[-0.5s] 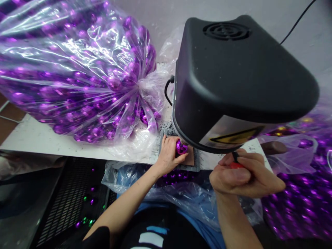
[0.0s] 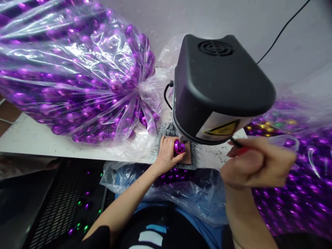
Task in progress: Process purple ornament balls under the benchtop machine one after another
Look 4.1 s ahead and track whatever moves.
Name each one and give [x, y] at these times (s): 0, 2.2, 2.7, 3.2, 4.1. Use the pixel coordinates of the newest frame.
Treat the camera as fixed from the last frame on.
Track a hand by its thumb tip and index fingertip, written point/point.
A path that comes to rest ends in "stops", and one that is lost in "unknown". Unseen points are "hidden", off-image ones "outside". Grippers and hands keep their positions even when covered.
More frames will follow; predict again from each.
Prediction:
red-handled drill press lever: [244, 151] hidden hidden hidden [265, 92]
large clear bag of purple balls: [83, 73] [83, 73] [66, 63] [68, 70] [69, 69]
left hand: [177, 153]/[174, 143] [122, 150]/[123, 147] [110, 136]/[113, 133] [131, 128]/[125, 120] [120, 107]/[121, 96]

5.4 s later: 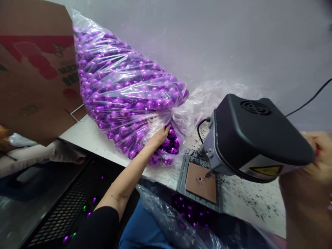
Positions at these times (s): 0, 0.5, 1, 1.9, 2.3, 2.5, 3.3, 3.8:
purple ornament ball: hidden hidden hidden hidden [187, 177] [190, 177] [202, 177] [205, 178]
right hand: [289, 138]/[277, 142] [287, 136]/[273, 143] [290, 135]/[274, 143] [295, 133]/[280, 145] [303, 133]/[284, 145] [300, 132]/[283, 145] [309, 136]/[286, 145] [308, 136]/[286, 146]

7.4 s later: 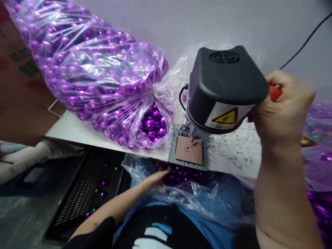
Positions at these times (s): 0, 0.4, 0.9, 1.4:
purple ornament ball: hidden hidden [158, 128] [178, 148]
left hand: [166, 170]/[163, 170] [160, 165]/[162, 163] [156, 130]/[157, 122] [171, 143]/[173, 145]

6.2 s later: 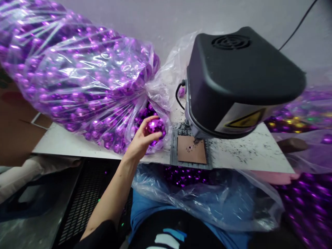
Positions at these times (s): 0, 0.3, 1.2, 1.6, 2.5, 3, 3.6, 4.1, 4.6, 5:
red-handled drill press lever: hidden hidden [304, 74] [306, 78] [279, 163] [259, 163] [255, 159] hidden hidden hidden
purple ornament ball: [155, 128] [181, 150] [193, 147] [193, 147] [194, 147] [193, 147] [194, 146] [188, 181] hidden hidden
left hand: [155, 134]/[152, 119] [175, 150]/[176, 144] [190, 152]/[188, 144] [192, 150]/[188, 145] [194, 152]/[191, 143] [194, 152]/[190, 144] [191, 151]/[189, 144] [189, 188]/[185, 170] [157, 130]/[157, 122] [157, 147]/[159, 135]

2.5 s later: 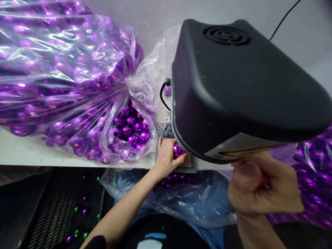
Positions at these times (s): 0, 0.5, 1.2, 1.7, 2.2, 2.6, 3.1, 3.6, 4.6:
red-handled drill press lever: [262, 179] [241, 175] [238, 171] hidden hidden hidden [295, 91] [299, 90] hidden
purple ornament ball: [179, 150] [178, 150] [179, 149] [172, 186] hidden hidden hidden hidden hidden
purple ornament ball: hidden hidden hidden hidden hidden [145, 152] [163, 155] [161, 162] [172, 149]
left hand: [179, 155]/[176, 146] [178, 155]/[175, 147] [176, 154]/[174, 147] [173, 194]/[170, 175] [141, 132]/[141, 123] [138, 156]/[142, 140] [160, 161]/[160, 148] [148, 154]/[162, 153] [170, 156]/[167, 144]
right hand: [231, 162]/[225, 163] [219, 166]/[214, 161] [227, 163]/[217, 159] unknown

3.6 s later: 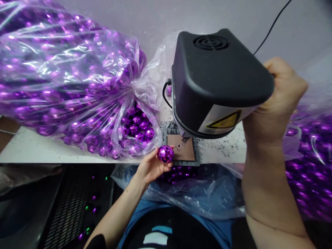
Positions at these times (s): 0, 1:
purple ornament ball: [165, 154] [176, 143]
left hand: [153, 147]/[166, 147] [174, 150]/[171, 139]
right hand: [246, 67]/[241, 89] [246, 66]/[248, 88]

